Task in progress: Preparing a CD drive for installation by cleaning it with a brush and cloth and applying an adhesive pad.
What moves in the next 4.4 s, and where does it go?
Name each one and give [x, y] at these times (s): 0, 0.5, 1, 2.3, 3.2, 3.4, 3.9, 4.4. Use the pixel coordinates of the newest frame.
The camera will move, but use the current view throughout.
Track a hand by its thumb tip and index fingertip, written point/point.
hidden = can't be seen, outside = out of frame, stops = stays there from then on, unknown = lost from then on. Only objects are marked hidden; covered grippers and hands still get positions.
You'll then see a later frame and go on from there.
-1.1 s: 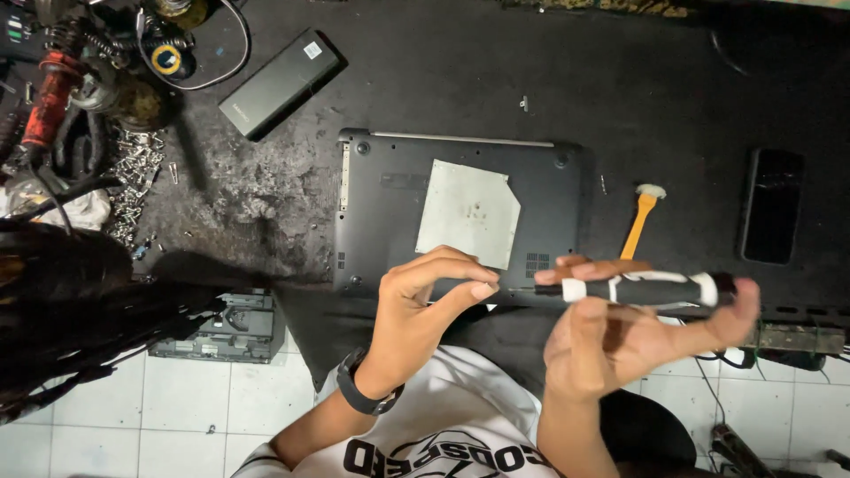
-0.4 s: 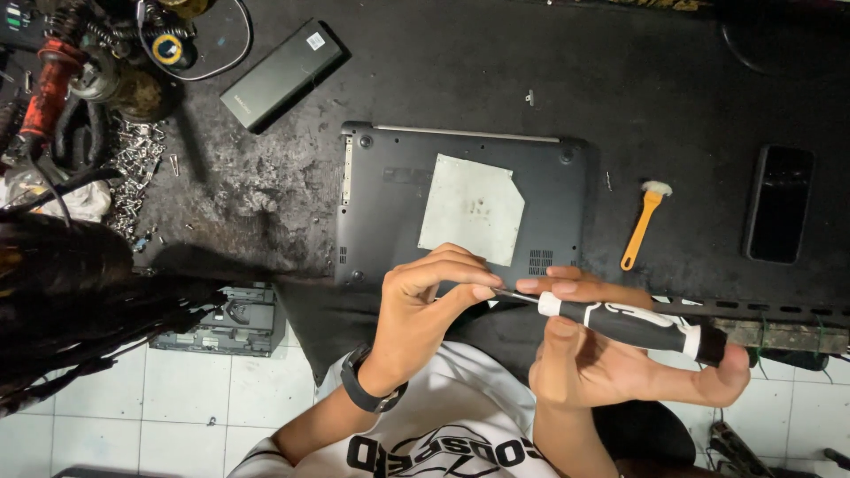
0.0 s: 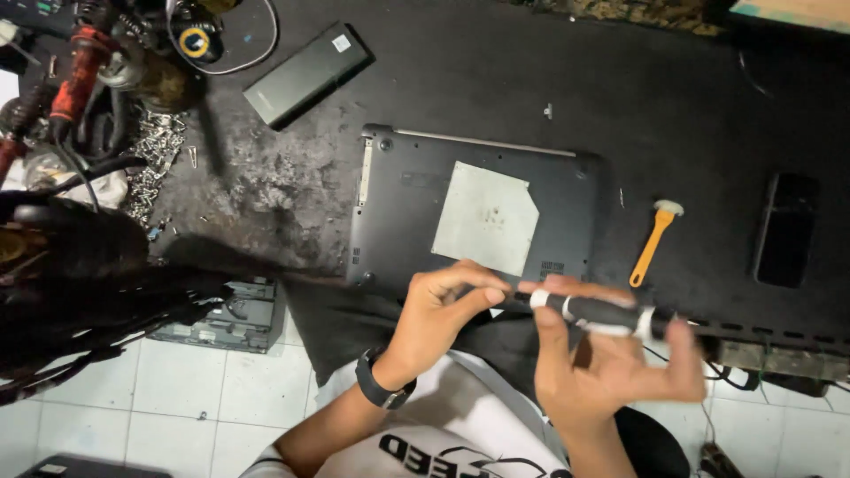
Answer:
black and white screwdriver: [595, 312] [562, 314] [542, 175] [473, 151] [476, 148] [473, 151] [474, 153] [465, 153]
left hand: [501, 291]/[508, 290] [470, 284]/[483, 282] [449, 219]/[429, 175] [459, 217]/[439, 177] stops
right hand: [550, 299]/[651, 328] [521, 316]/[619, 342] [510, 181]/[608, 153] [463, 163]/[496, 133] [464, 163]/[501, 121] [457, 166]/[492, 131] [459, 167]/[496, 133] [468, 166]/[478, 134]

